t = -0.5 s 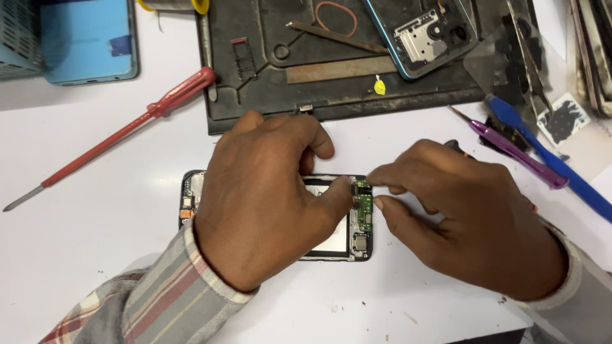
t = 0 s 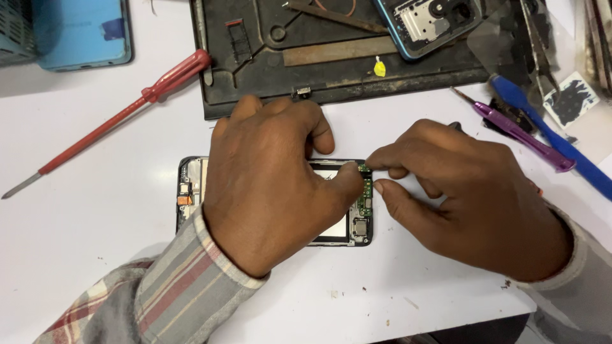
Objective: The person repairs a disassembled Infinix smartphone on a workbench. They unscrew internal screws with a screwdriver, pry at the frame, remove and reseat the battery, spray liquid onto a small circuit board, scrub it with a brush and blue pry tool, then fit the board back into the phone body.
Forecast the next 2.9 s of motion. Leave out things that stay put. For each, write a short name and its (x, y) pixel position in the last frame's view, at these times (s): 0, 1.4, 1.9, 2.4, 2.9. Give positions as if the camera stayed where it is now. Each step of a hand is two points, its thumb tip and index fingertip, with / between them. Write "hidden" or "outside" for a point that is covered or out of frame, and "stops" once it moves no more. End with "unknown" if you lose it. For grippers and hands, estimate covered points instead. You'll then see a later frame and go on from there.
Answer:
small green circuit board: (365, 190) (376, 204) (380, 204) stops
left hand: (348, 173)/(316, 158) (353, 183)/(333, 160) (362, 183)/(330, 170) (365, 186)/(335, 167) (361, 188)/(336, 168)
right hand: (386, 192)/(375, 168) (392, 191)/(386, 179) (393, 191)/(388, 175) (391, 188)/(390, 177) (393, 191)/(394, 179)

